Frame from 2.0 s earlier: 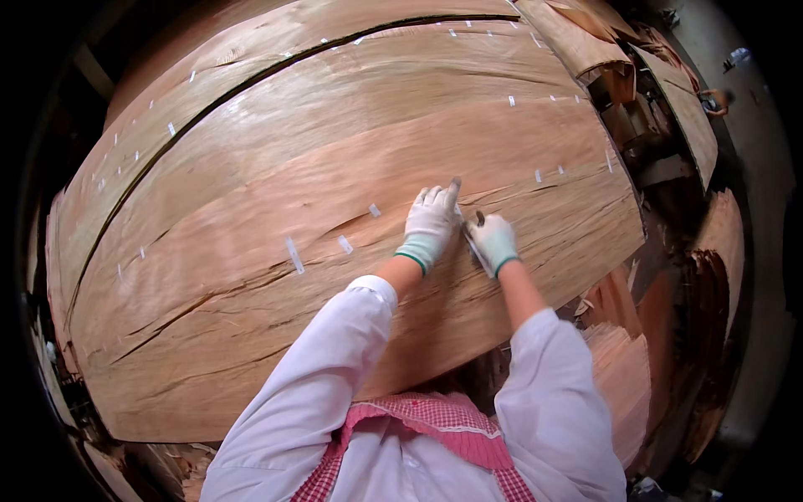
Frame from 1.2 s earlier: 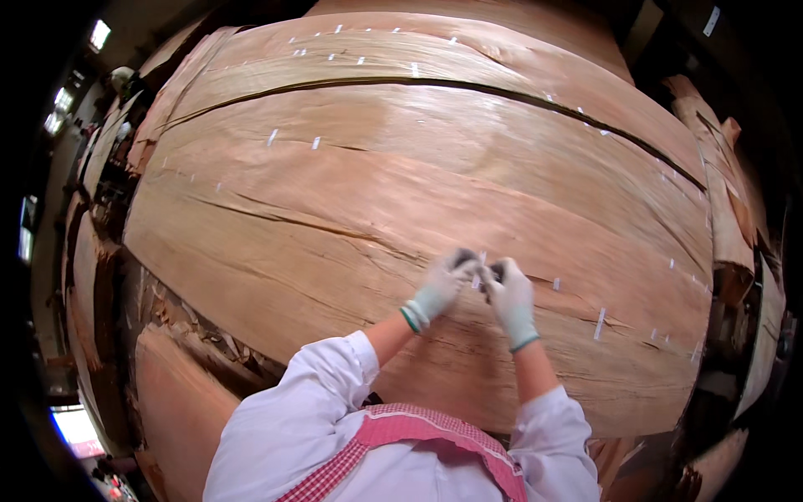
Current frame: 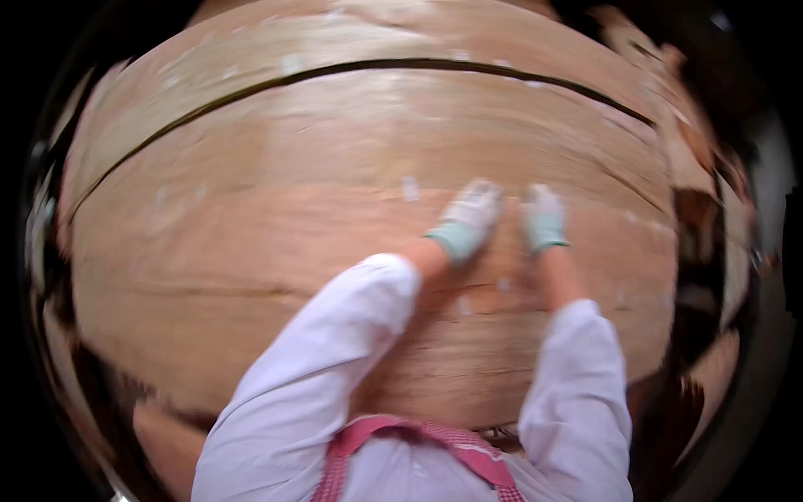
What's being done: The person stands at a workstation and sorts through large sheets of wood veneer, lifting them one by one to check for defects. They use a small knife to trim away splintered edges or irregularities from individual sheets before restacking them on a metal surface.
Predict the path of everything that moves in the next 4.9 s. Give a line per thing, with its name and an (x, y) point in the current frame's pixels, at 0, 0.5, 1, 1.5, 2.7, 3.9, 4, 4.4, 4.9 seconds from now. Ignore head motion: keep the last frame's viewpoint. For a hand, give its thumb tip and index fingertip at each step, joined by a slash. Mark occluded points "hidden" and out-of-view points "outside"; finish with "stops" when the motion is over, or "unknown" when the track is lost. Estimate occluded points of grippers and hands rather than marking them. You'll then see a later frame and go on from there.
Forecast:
long bamboo stick: (370, 64) (370, 64) (370, 64) (370, 64) (370, 64) (370, 64) (370, 64) (605, 86) (669, 175)
small knife: (419, 280) (404, 306) (368, 300) (517, 447) hidden (680, 221) (674, 188) (647, 117) (667, 157)
left hand: (492, 215)/(499, 195) (288, 285)/(280, 268) (299, 281)/(299, 271) (286, 265)/(287, 253) (687, 345)/(691, 340) (670, 167)/(664, 161) (664, 169)/(660, 164) (674, 185)/(670, 184) (681, 215)/(675, 210)
right hand: (530, 198)/(532, 201) (387, 307)/(399, 308) (353, 310)/(371, 301) (512, 442)/(507, 444) (590, 436)/(587, 440) (678, 215)/(677, 218) (674, 193)/(672, 194) (650, 122)/(645, 114) (696, 211)/(690, 209)

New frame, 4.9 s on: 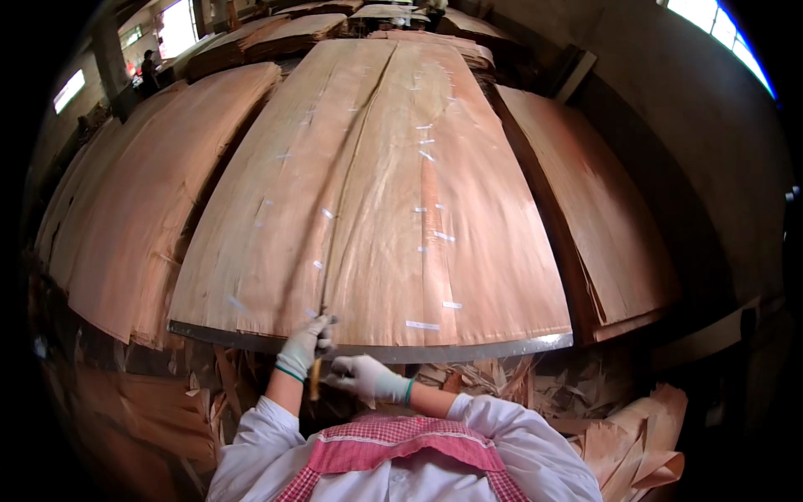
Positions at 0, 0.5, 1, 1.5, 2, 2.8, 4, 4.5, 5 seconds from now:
taped veneer sheet: (376, 176) (376, 176) (314, 177) (304, 164) (335, 154) (346, 160) (392, 170) (410, 163) (400, 160)
long bamboo stick: (350, 169) (288, 182) (289, 173) (289, 173) (279, 343) (319, 175) (418, 181) (423, 143) (411, 153)
small knife: (424, 340) (361, 359) (334, 364) (293, 313) (379, 266) (345, 269) hidden hidden hidden
bunch of torn veneer strips: hidden hidden hidden hidden hidden (253, 265) (258, 256) (256, 273) (292, 250)
left hand: (325, 317)/(335, 323) (274, 338)/(271, 349) (197, 307)/(182, 309) (197, 286)/(196, 286) (283, 366)/(265, 352) (324, 346)/(316, 355) (217, 339)/(216, 340) (214, 331)/(208, 323) (216, 246)/(194, 244)
right hand: (335, 382)/(339, 373) (350, 366)/(353, 368) (327, 371)/(329, 374) (285, 319)/(290, 322) (366, 262)/(367, 264) (329, 264)/(337, 273) (433, 278)/(437, 278) (443, 278)/(447, 282) (436, 294)/(444, 296)

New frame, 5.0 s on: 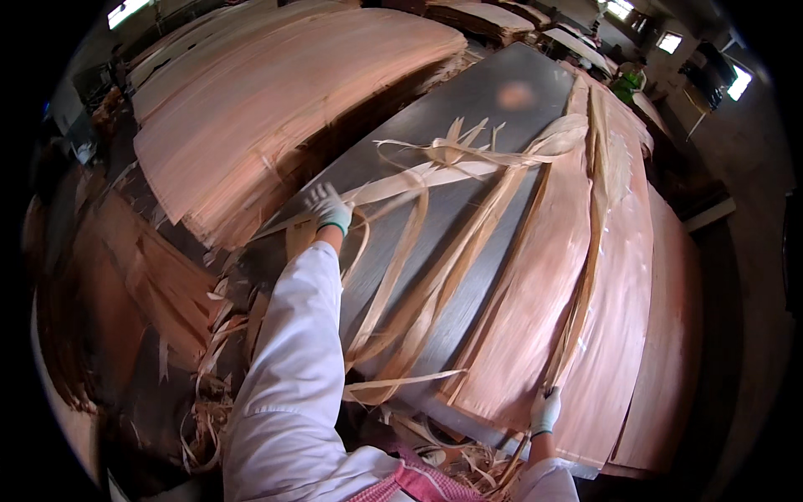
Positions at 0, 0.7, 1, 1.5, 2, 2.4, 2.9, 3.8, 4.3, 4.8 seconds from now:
taped veneer sheet: (590, 245) (598, 244) (601, 252) (628, 285) (674, 355) (700, 375) (707, 379) (704, 396) (698, 395) (687, 392)
long bamboo stick: (595, 238) (599, 251) (596, 251) (616, 276) (688, 332) (713, 374) (727, 380) (721, 394) (717, 398) (709, 399)
bunch of torn veneer strips: (439, 264) (483, 237) (354, 241) hidden hidden hidden hidden hidden hidden hidden
left hand: (352, 202)/(325, 182) (429, 289)/(429, 286) (242, 379)/(232, 367) (330, 359)/(328, 345) (528, 450)/(522, 453) (569, 449)/(568, 443) (630, 456)/(629, 455) (633, 431)/(629, 428) (634, 438)/(630, 434) (624, 443)/(620, 441)
right hand: (543, 387)/(547, 392) (545, 388)/(549, 393) (540, 385)/(544, 389) (575, 391)/(572, 400) (668, 419)/(659, 423) (694, 443)/(686, 447) (703, 450)/(698, 451) (704, 446)/(702, 448) (698, 451)/(698, 453) (694, 446)/(694, 447)

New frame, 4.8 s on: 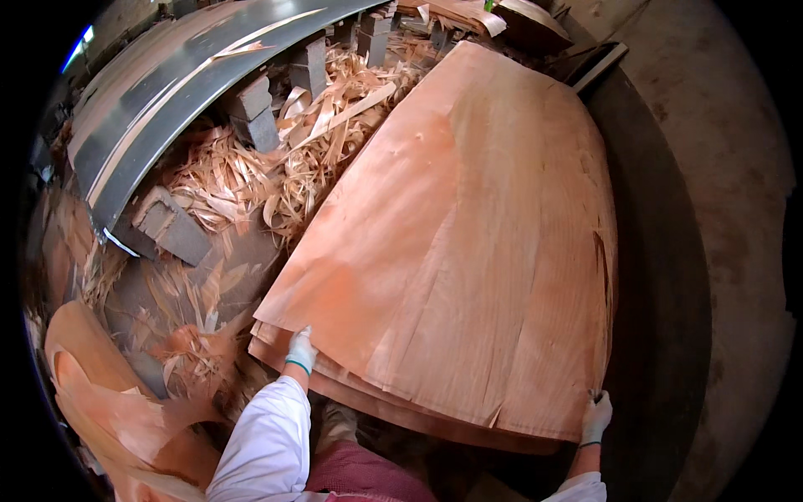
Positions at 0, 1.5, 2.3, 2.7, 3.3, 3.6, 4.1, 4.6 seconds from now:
taped veneer sheet: (470, 226) (440, 318) (433, 314) (443, 295) (509, 269) (523, 277) (531, 289) (484, 219)
long bamboo stick: (612, 270) (562, 341) (557, 347) (551, 345) (573, 343) (558, 443) (602, 389) (627, 317)
small knife: (596, 397) (549, 400) hidden hidden (540, 454) (553, 464) (587, 451) (604, 414)
left hand: (309, 325)/(310, 322) (314, 362)/(312, 366) (379, 381)/(365, 376) (315, 453)/(310, 453) (410, 411)/(413, 391) stops
right hand: (591, 393)/(596, 396) (544, 402)/(550, 402) (534, 416)/(545, 415) (512, 432)/(526, 430) (540, 450)/(543, 453) (553, 458)/(555, 463) (587, 445)/(591, 449) (601, 410)/(605, 415)

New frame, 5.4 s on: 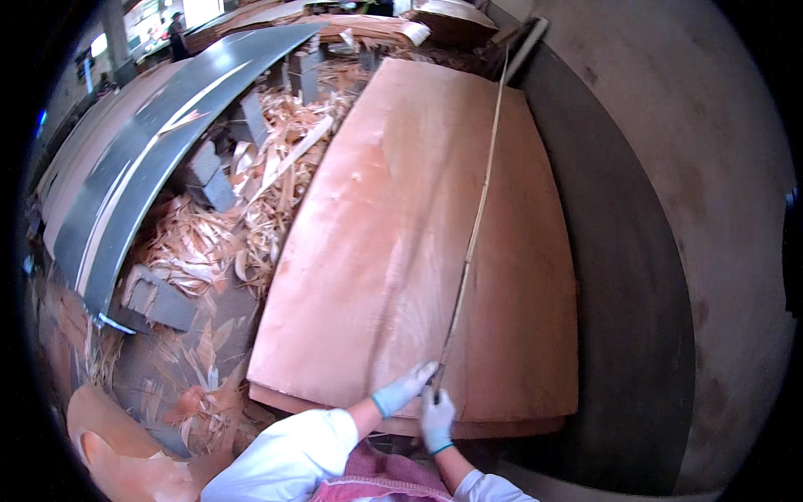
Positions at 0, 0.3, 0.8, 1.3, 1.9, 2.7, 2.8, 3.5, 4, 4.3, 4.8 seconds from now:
long bamboo stick: (483, 201) (354, 212) (271, 239) (291, 353) (249, 345) (136, 305) (121, 276) (45, 255) (42, 243) (42, 237) hidden
small knife: (435, 394) (396, 405) (435, 468) outside (251, 397) (137, 352) (123, 338) (113, 232) hidden hidden hidden
long veneer offcut: (141, 157) (141, 157) (141, 157) (141, 157) (141, 157) (141, 157) (141, 157) (139, 201) (127, 208) (73, 218) hidden
left hand: (430, 365)/(432, 367) (332, 294)/(342, 310) (233, 342)/(238, 358) (230, 422)/(231, 414) (176, 443)/(175, 441) (99, 395)/(96, 397) (92, 383)/(90, 386) (52, 352)/(53, 356) (46, 331)/(49, 337) (44, 321)/(46, 325) unknown
right hand: (434, 389)/(435, 397) (390, 406)/(393, 398) (431, 469)/(432, 469) outside (241, 384)/(246, 387) (132, 326)/(134, 331) (119, 306)/(121, 312) (110, 236)/(117, 217) (94, 223)/(100, 220) (65, 241)/(67, 239) (71, 268)/(75, 266)

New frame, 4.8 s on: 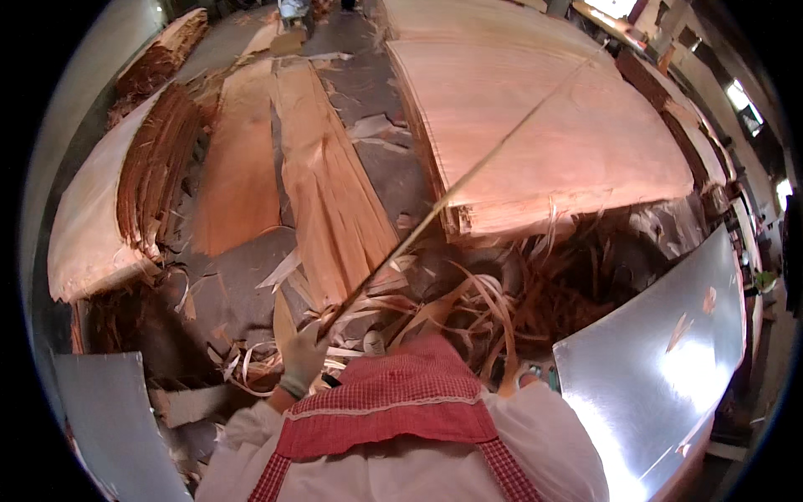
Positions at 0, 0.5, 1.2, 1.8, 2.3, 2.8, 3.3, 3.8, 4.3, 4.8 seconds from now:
long bamboo stick: (470, 176) (490, 104) (506, 74) (458, 82) (419, 91) (422, 89) (417, 86) (410, 86) hidden hidden
small knife: hidden hidden (487, 163) (432, 83) (454, 91) (470, 75) (459, 77) hidden hidden hidden
smooth pink veneer sheet: (546, 125) (521, 109) (510, 67) (516, 55) (485, 48) (470, 33) (475, 16) (493, 4) (523, 41) (582, 100)
left hand: (335, 332)/(326, 330) (364, 187)/(355, 196) (388, 108)/(384, 113) (412, 127)/(411, 127) (417, 92)/(419, 96) (412, 38)/(418, 44) (444, 14)/(446, 14) (481, 7)/(485, 10) (493, 70)/(513, 66) (566, 205)/(589, 223)
right hand: (511, 363)/(516, 361) (451, 214)/(454, 209) (482, 156)/(483, 163) (432, 83)/(433, 88) (450, 82)/(451, 95) (463, 71)/(462, 77) (457, 72)/(453, 78) (454, 70)/(456, 76) (458, 113)/(465, 118) (495, 216)/(509, 219)

